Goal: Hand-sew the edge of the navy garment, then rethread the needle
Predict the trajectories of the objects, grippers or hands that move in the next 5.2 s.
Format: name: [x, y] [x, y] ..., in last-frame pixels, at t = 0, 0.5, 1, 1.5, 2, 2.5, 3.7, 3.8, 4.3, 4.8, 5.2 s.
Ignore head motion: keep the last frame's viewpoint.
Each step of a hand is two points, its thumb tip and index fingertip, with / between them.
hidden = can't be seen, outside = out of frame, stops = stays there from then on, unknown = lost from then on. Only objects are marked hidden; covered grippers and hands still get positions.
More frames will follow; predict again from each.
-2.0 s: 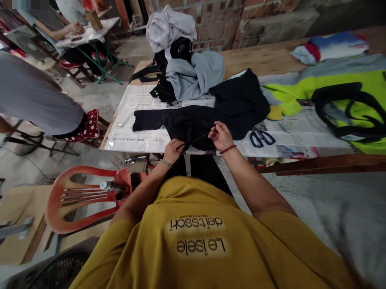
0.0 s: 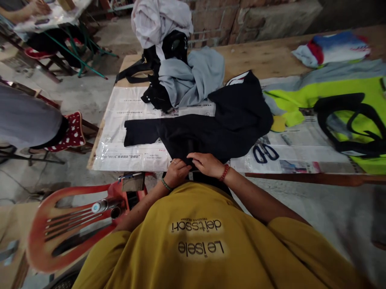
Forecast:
sewing needle with thread: [188, 158] [191, 159] [188, 159] [189, 159] [199, 142] [194, 158] [192, 158] [193, 158] [190, 157] [200, 147] [202, 133]
left hand: [189, 168]/[191, 168] [188, 168]/[191, 168] [186, 167]/[191, 166] [187, 166]/[190, 164] [185, 159]/[185, 159] [186, 160]/[183, 162] [191, 156]/[186, 160] stops
right hand: [194, 161]/[187, 158] [189, 158]/[192, 162] [188, 159]/[193, 165] [189, 158]/[192, 163] [202, 147]/[197, 145] [196, 162]/[191, 160] [194, 157]/[194, 160] [194, 157]/[193, 160] [191, 155]/[189, 157] [199, 142]/[198, 144] [206, 130]/[204, 133]

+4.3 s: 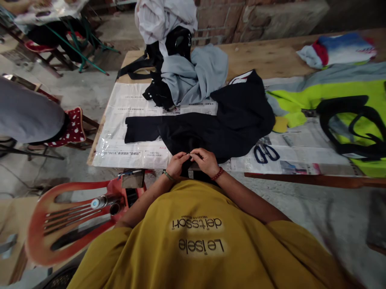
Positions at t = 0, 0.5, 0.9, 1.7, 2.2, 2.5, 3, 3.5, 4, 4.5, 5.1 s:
sewing needle with thread: [191, 155] [201, 145] [205, 131] [203, 154] [193, 162] [192, 162] [190, 160] [192, 161] [193, 146] [191, 157] [189, 153]
left hand: [191, 155]/[188, 157] [192, 157]/[188, 158] [191, 156]/[187, 157] [189, 159]/[186, 156] [190, 161]/[188, 158] [189, 161]/[189, 160] [188, 159]/[188, 158] [190, 162]/[191, 161] [186, 161]/[191, 161] [189, 162]/[192, 160] [189, 159]/[187, 158]
right hand: [192, 153]/[190, 155] [200, 140]/[200, 142] [208, 128]/[206, 131] [205, 153]/[204, 153] [195, 162]/[192, 165] [194, 163]/[191, 165] [191, 162]/[190, 165] [193, 161]/[192, 166] [197, 152]/[192, 147] [192, 156]/[190, 157] [190, 153]/[191, 153]

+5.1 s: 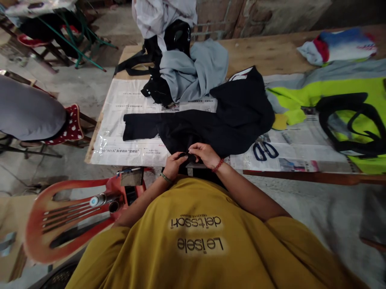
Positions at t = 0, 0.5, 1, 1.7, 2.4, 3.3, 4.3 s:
sewing needle with thread: [189, 151] [201, 140] [204, 129] [187, 152] stops
right hand: [190, 150]/[190, 150] [197, 136]/[200, 136] [207, 126]/[206, 129] [192, 150]/[186, 153] [192, 153]/[186, 156] [189, 150]/[192, 155] [186, 152]/[191, 158]

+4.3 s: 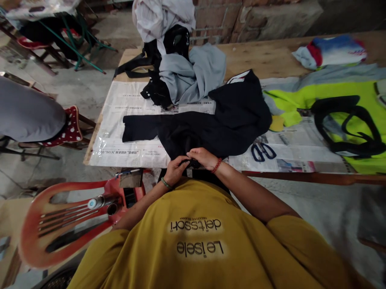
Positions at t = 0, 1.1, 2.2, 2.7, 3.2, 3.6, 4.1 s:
sewing needle with thread: [188, 155] [188, 154] [188, 156] [200, 145] [189, 158] [188, 158] [186, 158]
left hand: [190, 162]/[191, 160] [186, 159]/[187, 158] [187, 160]/[188, 158] [183, 155]/[180, 155] [184, 156]/[182, 155] stops
right hand: [185, 153]/[190, 159] [187, 152]/[190, 157] [187, 155]/[191, 158] [199, 147]/[197, 147] [189, 161]/[188, 157] [189, 159]/[187, 158] [187, 158]/[185, 159]

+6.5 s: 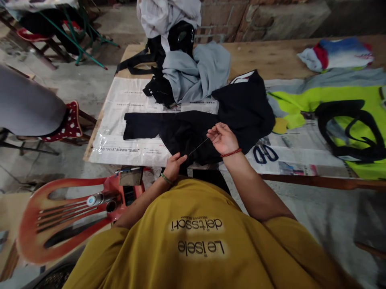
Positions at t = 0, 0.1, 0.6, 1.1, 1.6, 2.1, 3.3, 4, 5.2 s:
sewing needle with thread: [214, 128] [217, 127] [214, 136] [193, 161] [194, 163] [193, 163] [194, 161] [192, 166] [193, 165]
left hand: [188, 156]/[188, 154] [188, 156]/[188, 155] [188, 158]/[184, 160] [189, 163]/[187, 157] [189, 165]/[190, 161] [190, 164]/[190, 160] [184, 162]/[182, 162] [186, 164]/[185, 161] [185, 163]/[188, 161]
right hand: [216, 123]/[218, 125] [218, 122]/[221, 125] [215, 136]/[213, 137] [195, 164]/[191, 164] [195, 165]/[193, 167] [195, 166]/[191, 166] [195, 164]/[192, 162] [194, 168]/[191, 170] [194, 167]/[190, 168]

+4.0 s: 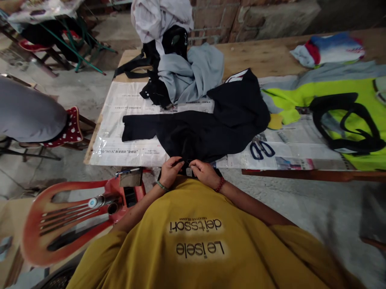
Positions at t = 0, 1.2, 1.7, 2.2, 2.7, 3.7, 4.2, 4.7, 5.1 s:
sewing needle with thread: [189, 165] [191, 163] [190, 163] [192, 162] [192, 162] [185, 152] [190, 143] [190, 126] [221, 131]
left hand: [184, 162]/[183, 159] [183, 162]/[185, 160] [184, 164]/[187, 162] [189, 167]/[187, 160] [186, 164]/[191, 162] [184, 159]/[182, 158] [184, 159]/[183, 159] [181, 155]/[180, 156] [171, 150]/[169, 150]
right hand: [192, 166]/[189, 168] [192, 165]/[188, 167] [192, 166]/[189, 169] [191, 163]/[189, 165] [193, 164]/[193, 162] [186, 151]/[186, 151] [187, 142]/[189, 143] [192, 124]/[193, 124] [223, 132]/[220, 131]

